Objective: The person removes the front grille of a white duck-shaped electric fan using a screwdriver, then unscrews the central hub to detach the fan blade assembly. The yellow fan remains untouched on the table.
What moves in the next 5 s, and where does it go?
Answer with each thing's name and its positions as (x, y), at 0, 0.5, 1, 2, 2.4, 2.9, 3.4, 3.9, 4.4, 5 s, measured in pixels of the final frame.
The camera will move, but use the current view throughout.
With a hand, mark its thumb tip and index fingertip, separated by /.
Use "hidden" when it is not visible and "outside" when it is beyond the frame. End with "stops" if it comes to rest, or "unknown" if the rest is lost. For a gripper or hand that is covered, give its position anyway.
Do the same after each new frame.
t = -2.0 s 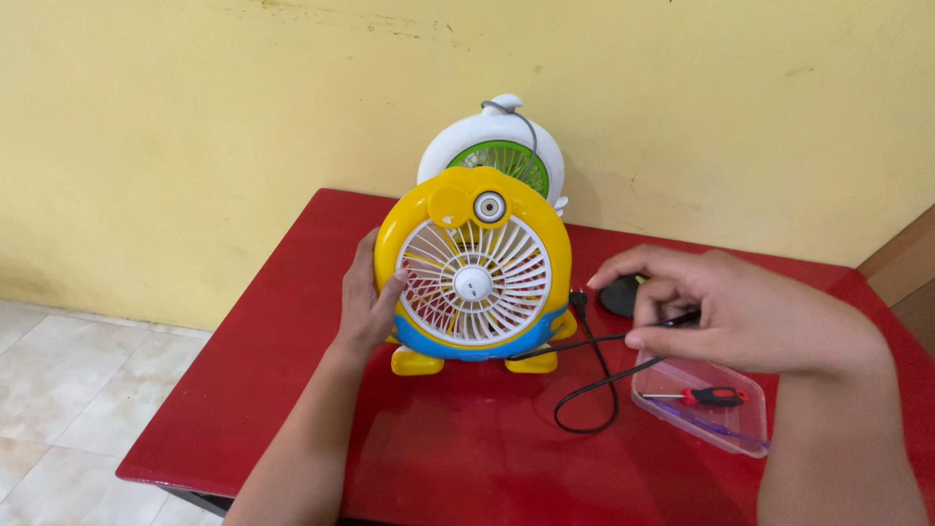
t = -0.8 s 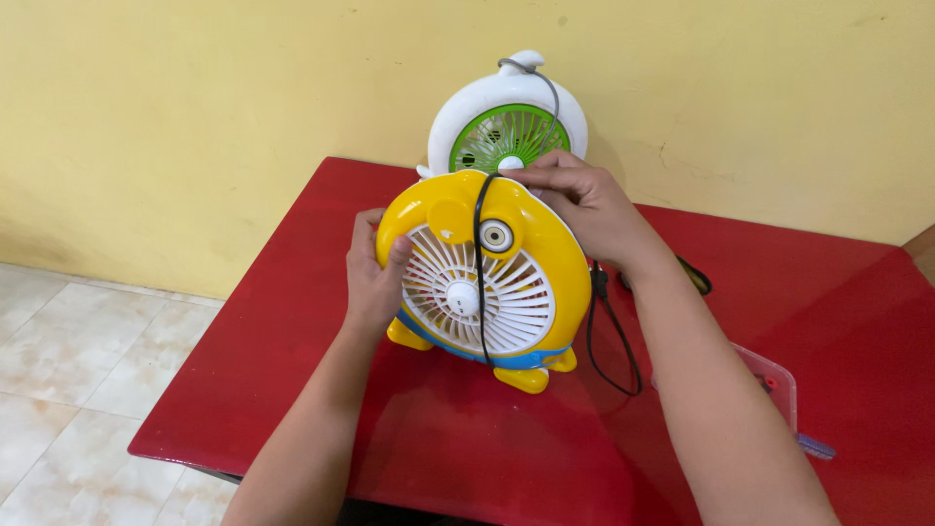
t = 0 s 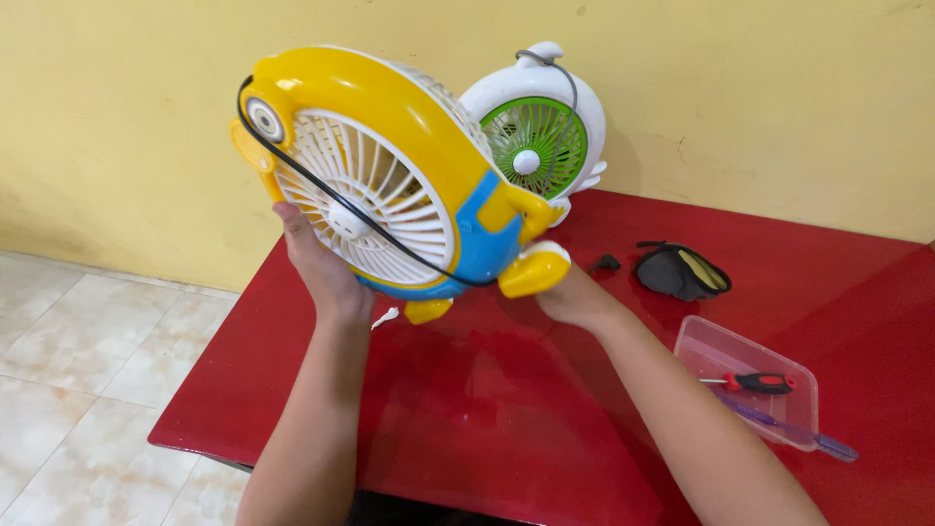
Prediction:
yellow and blue cartoon fan with black cord: (365, 205) (363, 188) (439, 218) (565, 264) (708, 195) (715, 181) (720, 169) (736, 179) stops
white duck-shaped fan with green grille: (530, 152) (530, 152) (530, 152) (530, 152) (530, 152) (530, 152) (530, 152) (530, 152) (513, 124) (515, 154)
left hand: (275, 209)/(307, 169) (278, 210)/(309, 181) (342, 208)/(360, 208) (488, 231)/(461, 220) (629, 157)/(600, 118) (656, 148)/(635, 118) (644, 164)/(629, 108) (494, 114)/(476, 62) (447, 99)/(446, 106) (476, 109)/(464, 101)
right hand: (526, 278)/(500, 255) (500, 354)/(477, 312) (604, 291)/(588, 261) (623, 261)/(663, 180) (774, 199)/(849, 120) (767, 180)/(821, 124) (768, 184)/(856, 105) (652, 151)/(695, 81) (555, 97)/(597, 57) (636, 124)/(690, 77)

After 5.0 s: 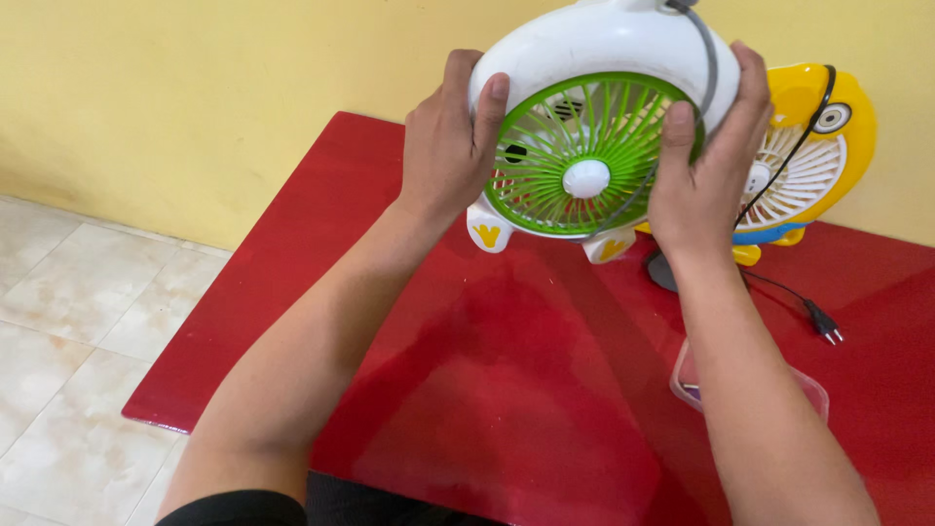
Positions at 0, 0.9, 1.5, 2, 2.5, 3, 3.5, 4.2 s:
white duck-shaped fan with green grille: (587, 158) (568, 288) (570, 294) (560, 299) (557, 312) (538, 290) (545, 293) (548, 288)
left hand: (501, 82)/(486, 72) (473, 220)/(462, 208) (493, 253)/(458, 186) (489, 234)/(463, 241) (486, 246)/(465, 233) (456, 239)/(428, 220) (439, 246)/(420, 219) (468, 269)/(452, 226)
right hand: (674, 111)/(737, 62) (697, 231)/(713, 182) (650, 289)/(701, 223) (627, 255)/(627, 237) (668, 278)/(677, 331) (625, 366)/(623, 360) (638, 375)/(634, 379) (657, 291)/(641, 278)

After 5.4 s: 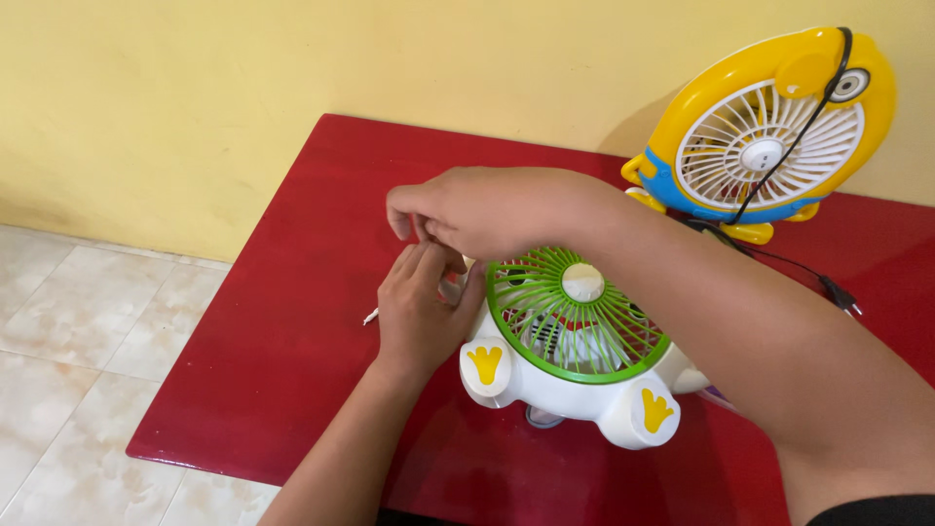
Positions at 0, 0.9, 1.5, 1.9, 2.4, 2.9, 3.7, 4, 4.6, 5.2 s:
left hand: (479, 263)/(457, 268) (543, 326)/(543, 236) (578, 292)/(596, 237) (569, 292)/(590, 257) (572, 292)/(582, 255) (583, 292)/(577, 239) (588, 290)/(595, 243) (581, 296)/(594, 253) (585, 297)/(589, 255) (583, 304)/(587, 267)
right hand: (428, 231)/(419, 232) (727, 280)/(777, 205) (574, 302)/(581, 235) (587, 311)/(582, 235) (586, 307)/(579, 236) (600, 294)/(580, 234) (606, 277)/(590, 231) (607, 280)/(598, 235) stops

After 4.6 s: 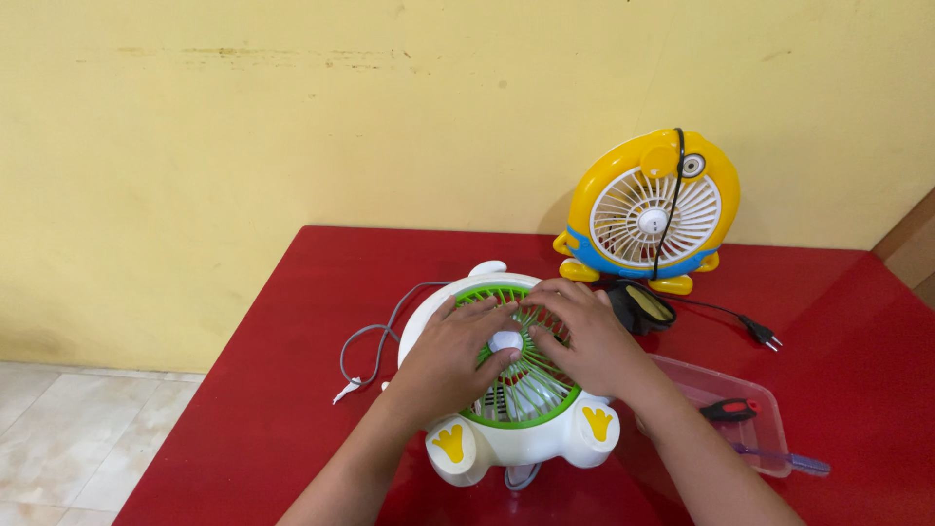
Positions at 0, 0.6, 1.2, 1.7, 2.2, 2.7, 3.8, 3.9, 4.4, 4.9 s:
right hand: (533, 338)/(525, 305) (532, 338)/(524, 308) (534, 332)/(531, 309) (533, 332)/(528, 309) (533, 331)/(530, 307) (534, 334)/(528, 310) (544, 325)/(545, 307) stops

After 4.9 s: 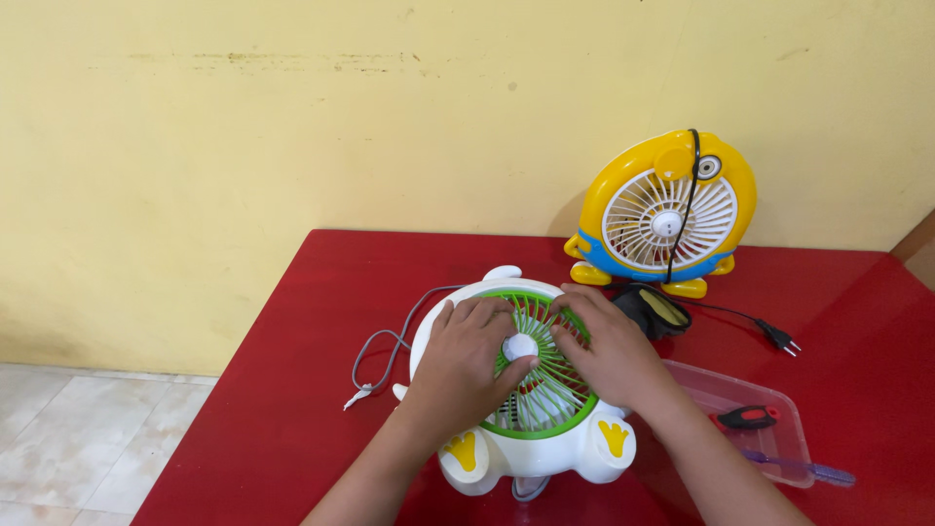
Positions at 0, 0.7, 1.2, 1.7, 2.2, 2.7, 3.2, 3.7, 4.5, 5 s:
left hand: (535, 366)/(515, 332) (513, 370)/(526, 333) (523, 365)/(523, 331) (533, 364)/(511, 328) (522, 366)/(520, 331) (517, 369)/(522, 330) (521, 368)/(510, 331) (525, 365)/(510, 323) (527, 372)/(535, 320) (526, 369)/(526, 328)
right hand: (556, 331)/(557, 311) (554, 332)/(571, 322) (555, 333)/(566, 312) (551, 332)/(568, 323) (553, 332)/(569, 324) (555, 332)/(572, 327) (552, 332)/(573, 327) (555, 331)/(568, 316) (555, 330)/(572, 325) (556, 331)/(578, 333)

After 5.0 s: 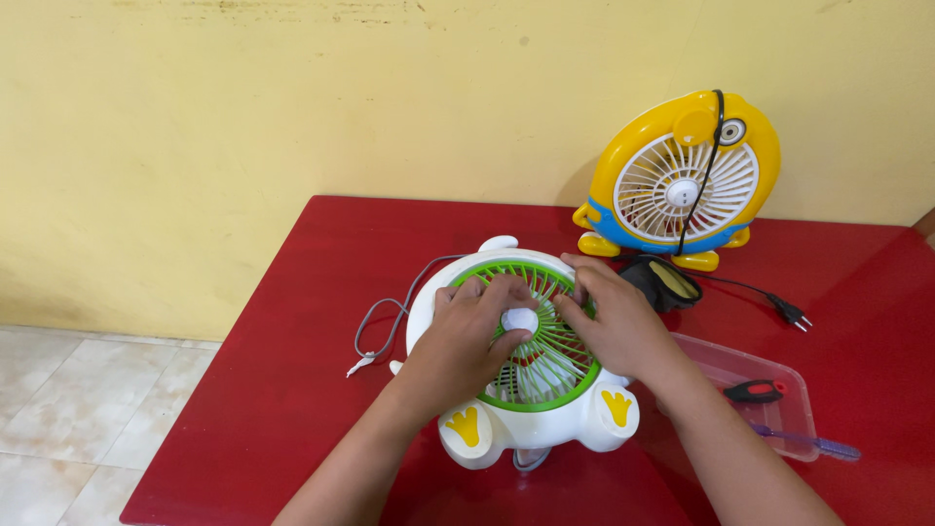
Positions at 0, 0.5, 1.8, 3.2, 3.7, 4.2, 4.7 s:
left hand: (527, 338)/(528, 296) (540, 342)/(518, 286) (529, 342)/(556, 299) (538, 342)/(527, 283) (521, 343)/(541, 275) (518, 341)/(541, 296) (521, 345)/(549, 290)
right hand: (558, 300)/(581, 302) (557, 302)/(581, 302) (563, 304)/(584, 315) (564, 302)/(577, 313) (565, 305)/(580, 317) (564, 318)/(566, 309) (572, 321)/(573, 315)

